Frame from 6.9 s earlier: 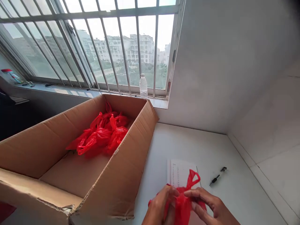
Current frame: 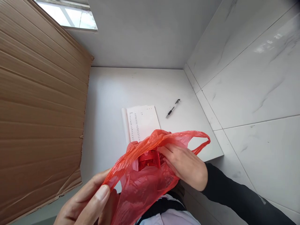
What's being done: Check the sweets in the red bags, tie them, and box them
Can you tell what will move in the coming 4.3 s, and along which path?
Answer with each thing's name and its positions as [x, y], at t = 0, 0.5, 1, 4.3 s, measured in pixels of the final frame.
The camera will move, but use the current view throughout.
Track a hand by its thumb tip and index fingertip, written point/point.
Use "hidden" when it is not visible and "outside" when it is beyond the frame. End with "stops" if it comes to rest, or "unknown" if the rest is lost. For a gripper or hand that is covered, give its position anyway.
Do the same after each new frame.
red plastic bag of sweets: [149, 167] [152, 164] [153, 163] outside
right hand: [169, 157]/[157, 153] [178, 145]/[172, 147] [174, 139]/[167, 139] outside/[159, 221]

